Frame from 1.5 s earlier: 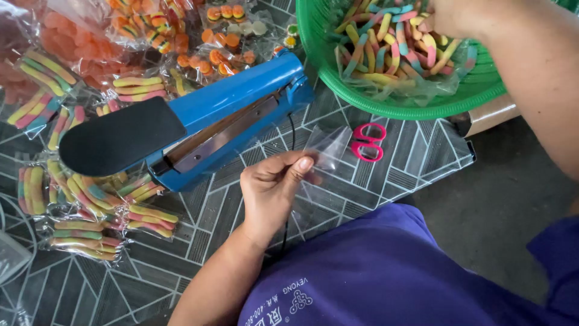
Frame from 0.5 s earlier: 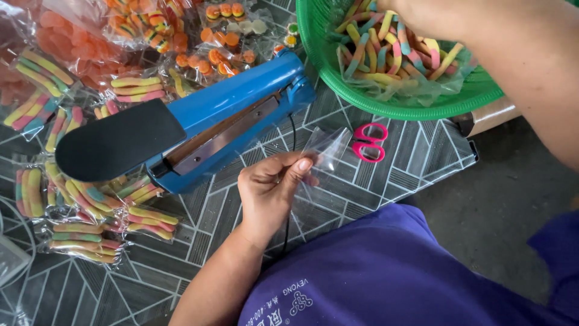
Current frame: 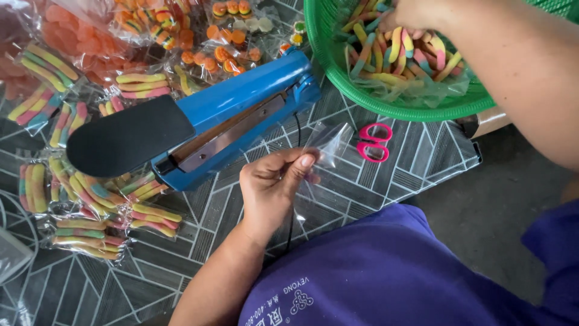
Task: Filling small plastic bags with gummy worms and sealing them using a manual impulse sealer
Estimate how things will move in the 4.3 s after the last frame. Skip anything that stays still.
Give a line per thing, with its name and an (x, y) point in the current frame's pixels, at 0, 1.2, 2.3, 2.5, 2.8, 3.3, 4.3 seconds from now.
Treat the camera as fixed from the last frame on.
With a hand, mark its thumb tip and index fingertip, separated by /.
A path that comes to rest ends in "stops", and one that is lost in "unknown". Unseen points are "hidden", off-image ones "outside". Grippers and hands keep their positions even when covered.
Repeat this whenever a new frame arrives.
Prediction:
small clear plastic bag: (324, 165) (310, 170) (305, 163) (304, 165) (299, 165) (300, 170) (315, 161)
bunch of yellow and pink gummy worms: hidden (362, 93) (313, 151) (304, 141) (301, 143) (304, 147) (378, 92)
left hand: (312, 161)/(315, 154) (293, 168)/(299, 156) (295, 156)/(292, 146) (294, 154)/(292, 147) (289, 151)/(284, 145) (289, 150)/(286, 141) (301, 161)/(307, 150)
right hand: (378, 26)/(397, 21) (397, 83)/(368, 81) (321, 142)/(322, 139) (314, 144)/(312, 137) (310, 149)/(309, 124) (312, 143)/(317, 130) (390, 89)/(406, 63)

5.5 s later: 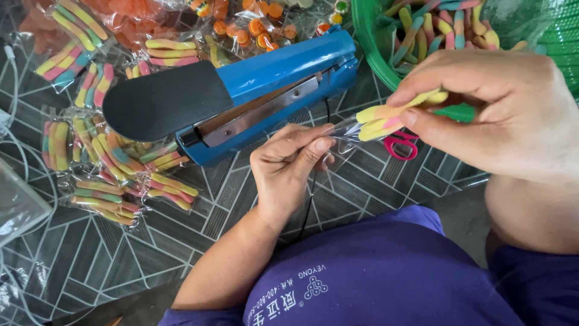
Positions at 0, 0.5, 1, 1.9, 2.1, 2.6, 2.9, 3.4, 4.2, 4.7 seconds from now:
small clear plastic bag: (342, 145) (341, 145) (342, 146) (344, 140) (344, 145) (342, 155) (335, 162) (330, 166) (342, 174) (341, 170)
bunch of yellow and pink gummy worms: (394, 116) (383, 120) (385, 122) (381, 124) (380, 122) (343, 131) (336, 138) (331, 142) (345, 151) (341, 155)
left hand: (327, 143)/(329, 131) (326, 142)/(328, 130) (329, 143)/(329, 129) (323, 140)/(328, 127) (330, 144)/(331, 128) (338, 154)/(340, 125) (338, 152)/(335, 124) (336, 149)/(324, 117) (354, 173)/(348, 138) (353, 164)/(332, 116)
right hand: (396, 111)/(396, 97) (402, 105)/(385, 102) (406, 98)/(380, 108) (387, 115)/(380, 106) (387, 113)/(379, 107) (350, 119)/(323, 110) (330, 120)/(315, 114) (334, 127)/(320, 111) (340, 138)/(334, 129) (342, 151)/(343, 147)

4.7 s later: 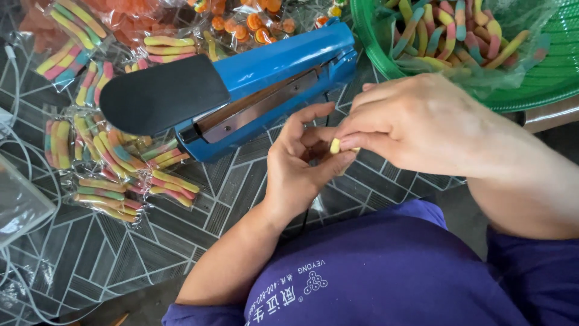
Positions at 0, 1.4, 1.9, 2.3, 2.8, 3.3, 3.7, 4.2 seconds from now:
small clear plastic bag: (342, 163) (325, 104) (280, 140) (259, 146) (265, 147) (296, 128) (292, 134) (288, 156)
bunch of yellow and pink gummy worms: (342, 148) (347, 165) (312, 170) (290, 177) (282, 179) (289, 187) (288, 180) (285, 184)
left hand: (354, 156)/(332, 109) (340, 161)/(351, 153) (295, 167)/(309, 163) (305, 189)/(299, 181) (282, 183)/(275, 168) (292, 193)/(248, 150) (299, 197)/(252, 162) (301, 194)/(260, 161)
right hand: (343, 143)/(344, 139) (347, 135)/(350, 133) (302, 148)/(307, 149) (278, 149)/(280, 147) (286, 179)/(285, 171) (282, 190)/(279, 171) (276, 164)/(278, 163) (263, 186)/(267, 178)

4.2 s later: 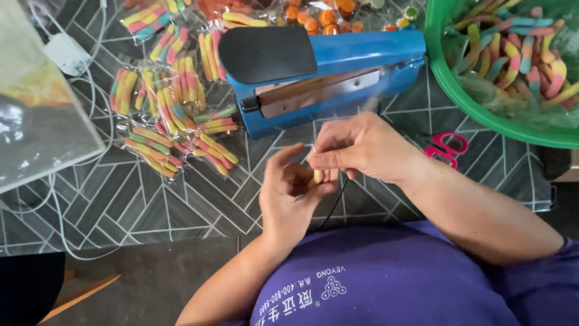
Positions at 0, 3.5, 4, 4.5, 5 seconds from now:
small clear plastic bag: (333, 145) (318, 107) stops
bunch of yellow and pink gummy worms: (324, 170) (320, 114) stops
blue impulse sealer lever with black grip: (319, 53) hidden (319, 68) stops
left hand: (334, 185)/(303, 146) (334, 129)/(339, 128) stops

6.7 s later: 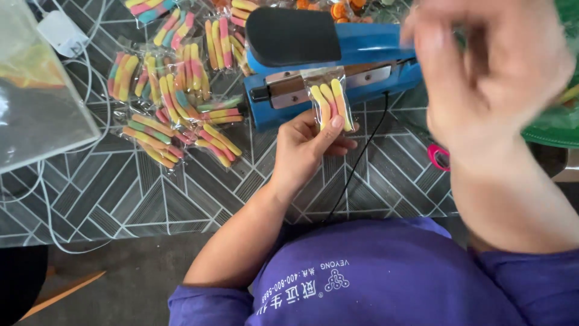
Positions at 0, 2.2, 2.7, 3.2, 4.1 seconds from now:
small clear plastic bag: (328, 100) (365, 88) (364, 92) (353, 91) (354, 97)
bunch of yellow and pink gummy worms: (329, 106) (364, 93) (364, 94) (353, 98) (356, 103)
blue impulse sealer lever with black grip: (344, 41) (344, 41) (336, 44) (330, 46) (330, 46)
left hand: (340, 120)/(344, 122) (373, 103)/(377, 114) (372, 106)/(377, 114) (364, 109)/(367, 118) (358, 114)/(352, 112)

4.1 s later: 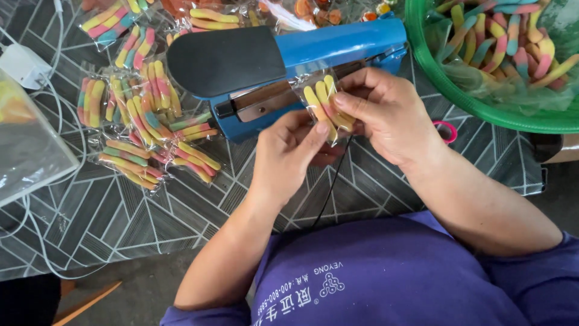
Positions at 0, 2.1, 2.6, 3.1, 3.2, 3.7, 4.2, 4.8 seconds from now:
small clear plastic bag: (324, 101) (334, 96) (333, 98) (333, 100) (334, 100) (335, 98) (334, 92) (329, 96)
bunch of yellow and pink gummy worms: (327, 108) (334, 98) (333, 99) (333, 101) (334, 101) (335, 99) (335, 98) (330, 102)
blue impulse sealer lever with black grip: (288, 53) hidden hidden (287, 71) (288, 70) (291, 73) (291, 52) (291, 52)
left hand: (326, 122)/(325, 116) (338, 112)/(335, 104) (339, 113)/(336, 105) (339, 112)/(337, 104) (339, 112)/(337, 104) (339, 111)/(337, 104) (340, 112)/(337, 105) (335, 113)/(331, 106)

